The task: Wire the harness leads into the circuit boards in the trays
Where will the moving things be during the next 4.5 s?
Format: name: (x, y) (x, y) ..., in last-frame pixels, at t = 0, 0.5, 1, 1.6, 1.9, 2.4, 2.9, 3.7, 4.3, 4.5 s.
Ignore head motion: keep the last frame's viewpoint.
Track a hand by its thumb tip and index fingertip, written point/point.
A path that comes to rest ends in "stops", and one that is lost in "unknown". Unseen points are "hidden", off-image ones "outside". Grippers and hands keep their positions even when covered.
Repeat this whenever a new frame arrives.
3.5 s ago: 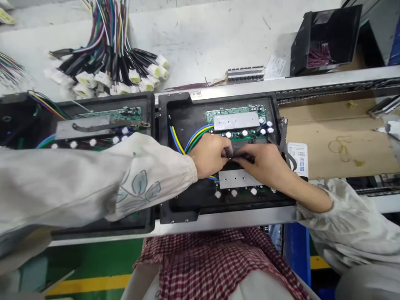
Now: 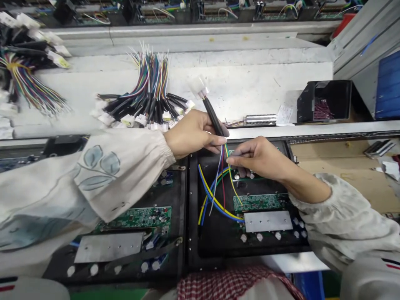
wire harness with white connector: (217, 127) (200, 116) (203, 120) (204, 120) (205, 119) (208, 120) stops
left hand: (224, 142)/(226, 137) (210, 130)/(209, 123) (211, 133)/(211, 127) (211, 132)/(216, 128) (213, 128)/(215, 125) (216, 130)/(215, 126) (218, 130)/(219, 129) (218, 135)/(218, 133) (217, 132)/(219, 128) (218, 131)/(219, 130)
right hand: (225, 167)/(232, 169) (233, 156)/(235, 156) (233, 153)/(233, 151) (233, 153)/(234, 152) (228, 164)/(229, 164) (231, 156)/(231, 155) (224, 173)/(227, 176) (233, 154)/(234, 155) (230, 169)/(232, 168) (230, 160)/(231, 159)

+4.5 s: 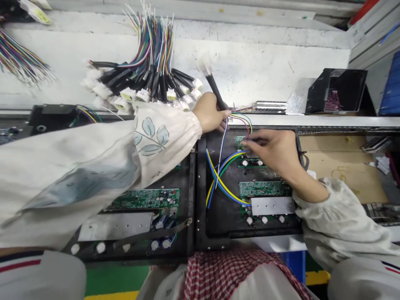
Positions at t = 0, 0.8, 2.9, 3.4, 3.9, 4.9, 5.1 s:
right hand: (240, 146)/(241, 144) (239, 143)/(240, 142) (236, 136)/(239, 133) (235, 136)/(239, 134) (238, 138)/(240, 136) (237, 150)/(241, 150) (247, 171)/(249, 172)

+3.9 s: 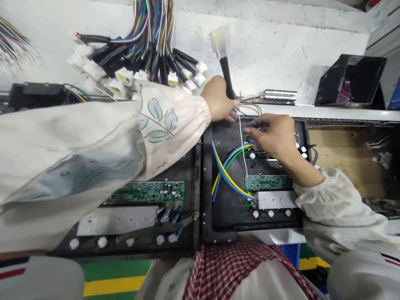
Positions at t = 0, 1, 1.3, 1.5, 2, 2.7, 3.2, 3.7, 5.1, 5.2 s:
wire harness with white connector: hidden hidden (230, 93) (237, 135) (233, 127) stops
wire harness with white connector: hidden hidden hidden hidden hidden (187, 63) (175, 1) (242, 165) (228, 154) (229, 154)
right hand: (246, 129)/(247, 126) (245, 141)/(249, 141) (256, 164)/(257, 164) (274, 119)/(274, 120) (262, 125)/(265, 124) (263, 126)/(267, 126) (276, 128)/(278, 124) unknown

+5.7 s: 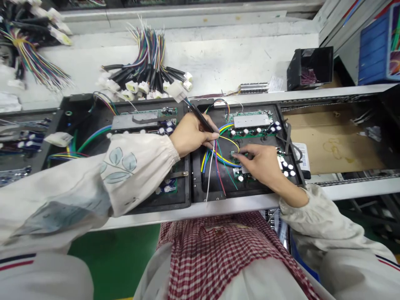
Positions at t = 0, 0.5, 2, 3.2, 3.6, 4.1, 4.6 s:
right hand: (235, 154)/(235, 154) (234, 154)/(235, 155) (234, 153)/(234, 153) (235, 155)/(235, 154) (234, 156)/(235, 155) (233, 165)/(234, 159) (232, 152)/(233, 152)

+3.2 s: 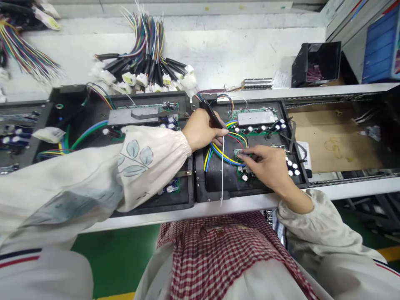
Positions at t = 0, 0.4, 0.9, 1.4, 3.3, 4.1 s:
black tray with two circuit boards: (245, 147) (245, 147) (245, 147) (245, 147) (245, 147) (259, 138)
wire harness with white connector: (215, 120) (216, 120) (216, 121) (217, 121) (211, 149) (211, 144)
left hand: (227, 133)/(226, 129) (227, 134)/(226, 129) (227, 133)/(225, 129) (227, 136)/(226, 131) (220, 163)/(222, 159) (209, 195)/(226, 190)
right hand: (241, 154)/(240, 153) (239, 154)/(239, 154) (238, 163)/(238, 158) (237, 150)/(238, 151) (251, 144)/(252, 142) outside

